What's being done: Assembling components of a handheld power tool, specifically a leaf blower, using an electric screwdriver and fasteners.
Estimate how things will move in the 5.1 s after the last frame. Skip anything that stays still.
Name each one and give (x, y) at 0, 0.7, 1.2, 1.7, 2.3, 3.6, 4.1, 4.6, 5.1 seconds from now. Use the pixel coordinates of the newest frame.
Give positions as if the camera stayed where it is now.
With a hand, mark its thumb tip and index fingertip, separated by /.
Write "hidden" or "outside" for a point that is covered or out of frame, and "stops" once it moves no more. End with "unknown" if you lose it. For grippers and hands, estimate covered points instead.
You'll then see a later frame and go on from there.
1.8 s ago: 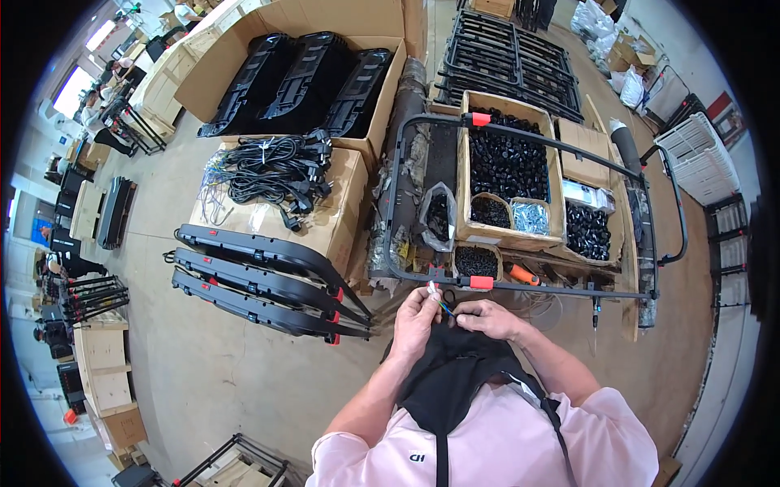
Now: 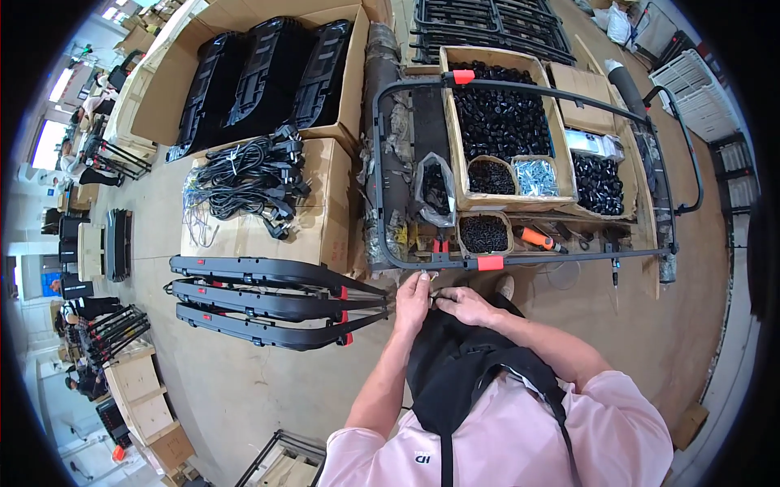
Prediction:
black power cord with colored wire ends: (433, 298) (421, 298) (419, 297) (425, 295) (420, 267) (411, 246) (417, 254) (423, 255) (427, 259)
left hand: (425, 275)/(434, 276) (428, 312)/(425, 303) (424, 313)/(428, 313) (422, 316)/(432, 317) (420, 291)/(426, 289) (424, 276)/(428, 278) (424, 277)/(428, 280) (429, 275)/(433, 278) (431, 271)/(436, 273)
right hand: (438, 302)/(437, 304) (425, 290)/(420, 295) (440, 250)/(448, 250) (413, 241)/(417, 249) (444, 172)/(435, 179) (397, 214)/(400, 217) (434, 178)/(433, 177) (435, 204)/(436, 205) (439, 195)/(442, 193)

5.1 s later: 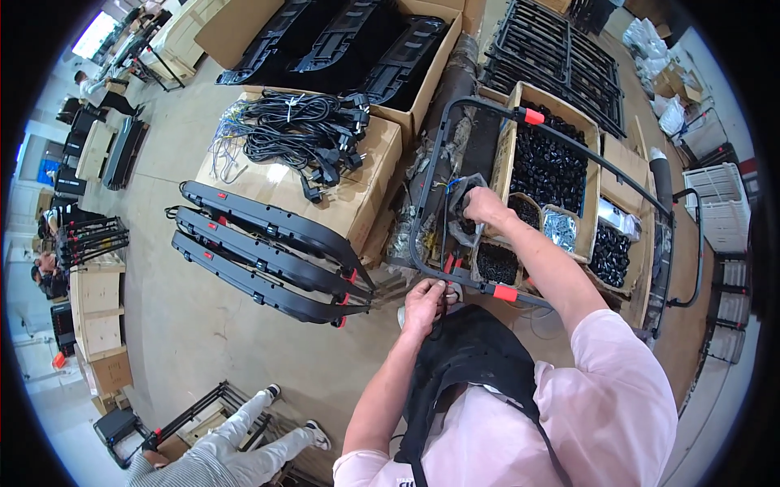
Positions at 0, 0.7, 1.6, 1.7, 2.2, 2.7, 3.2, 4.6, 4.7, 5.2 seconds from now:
black power cord with colored wire ends: (442, 270) (439, 278) (430, 289) (433, 288) (423, 287) (425, 291) (421, 293) (433, 288) stops
small black cord clip: (467, 202) (460, 320) (436, 288) (437, 290) (419, 283) (427, 288) (420, 293) hidden hidden hidden
red-handled pliers: (453, 261) (453, 261) (453, 261) (453, 261) hidden hidden hidden (461, 259) (454, 261) (452, 314)
left hand: (443, 282)/(446, 286) (437, 279)/(438, 283) (433, 285)/(435, 293) (432, 290)/(436, 298) (428, 292)/(430, 292) (428, 297)/(431, 295) (427, 295)/(428, 297) (428, 297)/(432, 300) (425, 298)/(432, 300) (431, 293)/(437, 291)
right hand: (470, 214)/(473, 213) (462, 324)/(457, 325) (438, 289)/(431, 287) (439, 296)/(435, 293) (433, 289)/(431, 281) (437, 287)/(434, 280) (431, 295)/(425, 291) (442, 269)/(453, 264) (443, 264)/(453, 266) (453, 332)/(461, 321)

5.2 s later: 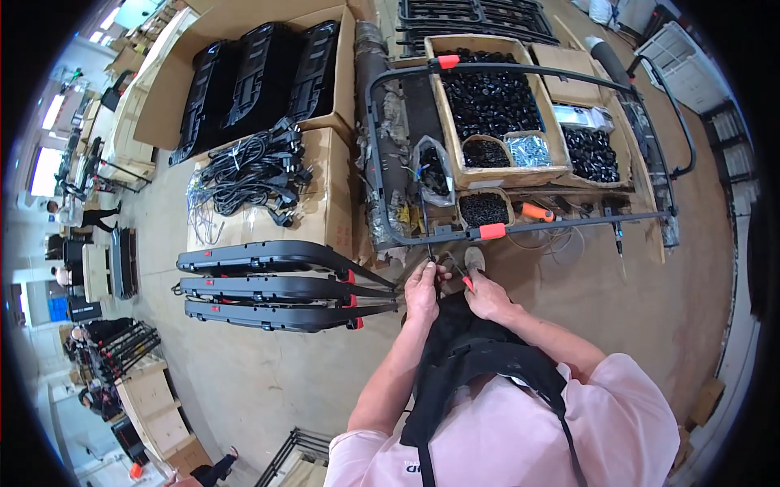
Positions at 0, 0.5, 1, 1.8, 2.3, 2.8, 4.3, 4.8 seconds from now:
black power cord with colored wire ends: (430, 256) (427, 255) (422, 257) (426, 243) (417, 233) (420, 216) (415, 235) (418, 235)
red-handled pliers: (463, 276) (452, 277) (448, 278) (448, 283) (438, 284) (436, 277) (427, 279) (438, 274)
left hand: (431, 264)/(436, 260) (426, 263)/(433, 262) (425, 266)/(427, 262) (426, 247)/(435, 250) (413, 231)/(418, 242) (428, 216)/(412, 219) stops
right hand: (469, 292)/(474, 279) (467, 291)/(467, 262) (466, 295)/(457, 260) (454, 310)/(460, 257) (443, 306)/(455, 261) (439, 298)/(442, 259) (426, 297)/(440, 257) (431, 291)/(434, 267)

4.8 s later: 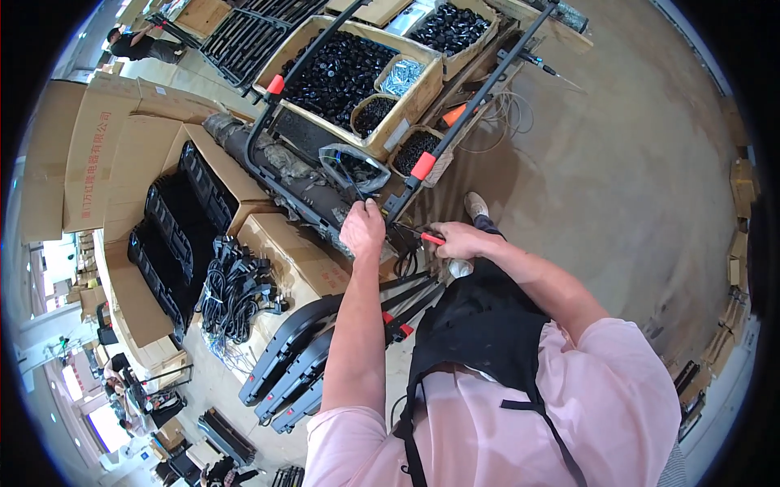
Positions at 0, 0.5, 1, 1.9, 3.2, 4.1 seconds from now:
black power cord with colored wire ends: (384, 222) (381, 223) (377, 211) (409, 225) stops
red-handled pliers: (425, 236) (422, 234) (433, 210) (411, 193) stops
black vented plastic cover: (208, 185) (208, 185) (208, 185) (208, 185) (163, 171) (313, 172)
left hand: (371, 198)/(369, 211) (371, 197)/(369, 210) (374, 198)/(373, 211) (204, 273)/(204, 277) (190, 199)/(183, 215) (343, 219)/(327, 221)
right hand: (436, 253)/(423, 232) (449, 249)/(438, 240) (440, 225)/(448, 217) (486, 183)/(486, 186) (386, 130)/(384, 128) (341, 176)/(348, 175)

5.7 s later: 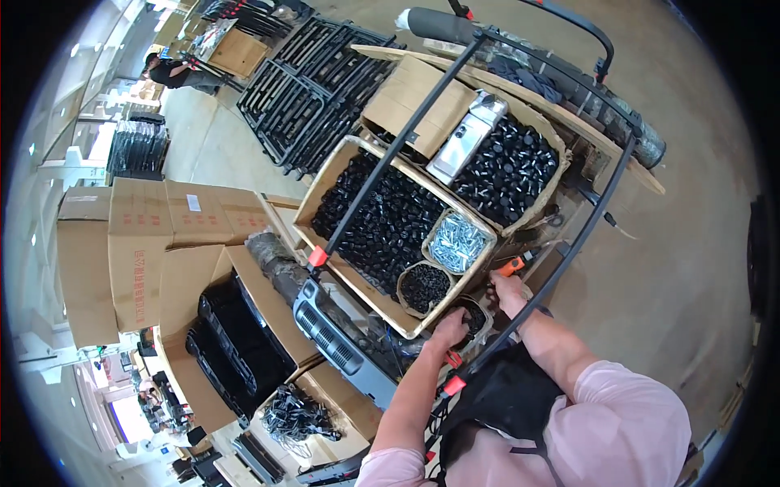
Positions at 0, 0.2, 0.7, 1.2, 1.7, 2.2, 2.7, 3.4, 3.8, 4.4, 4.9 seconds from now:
orange power screwdriver: (512, 265) (522, 253) (561, 285) (574, 359) (500, 333) (455, 355) (439, 360) (362, 387) (324, 374) stops
handful of small black screws: hidden hidden (467, 312) (451, 322) (446, 333) (441, 360) (437, 364) (391, 375) (392, 369) stops
left hand: (465, 327)/(466, 317) (472, 308)/(470, 308) (472, 301)/(476, 307) (454, 304)/(462, 309) (429, 322)/(437, 317) (416, 356)/(423, 350) (414, 359)/(419, 352) (372, 371)/(374, 362) (374, 365)/(380, 357) stops
right hand: (490, 273)/(493, 277) (510, 260)/(513, 264) (546, 292)/(544, 282) (547, 349)/(549, 318) (490, 337)/(477, 303) (452, 362)/(428, 337) (443, 368)/(420, 341) (369, 395)/(350, 371) (329, 387)/(314, 365) (329, 382)/(313, 366) (335, 381)/(323, 371)

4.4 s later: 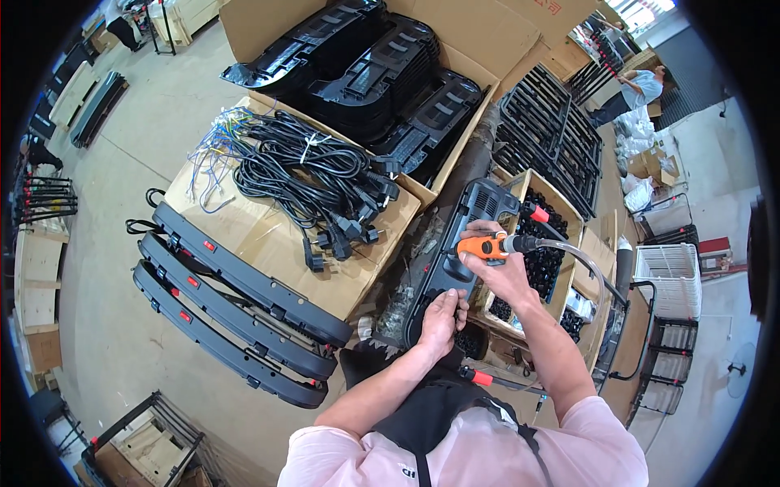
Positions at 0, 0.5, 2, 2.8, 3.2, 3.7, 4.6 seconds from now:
black vented plastic cover: (453, 262) (455, 263) (462, 283) (461, 278) (450, 265) (449, 263) (458, 281)
orange power screwdriver: (486, 247) (483, 254) (540, 382) (531, 393) (515, 391) (508, 388) (490, 385)
handful of small black screws: (455, 310) (459, 314) (468, 377) (440, 349) hidden hidden (424, 375)
left hand: (454, 291)/(465, 294) (462, 295)/(471, 295) (465, 357)/(477, 357) (450, 331)/(457, 334) (475, 325)/(467, 325) (466, 332)/(459, 330) (426, 357)/(437, 356)
right hand: (465, 258)/(472, 230) (462, 264)/(464, 242) (522, 392)/(529, 366) (511, 401)/(523, 374) (496, 398)/(507, 373) (488, 396)/(496, 371) (474, 394)/(476, 372)

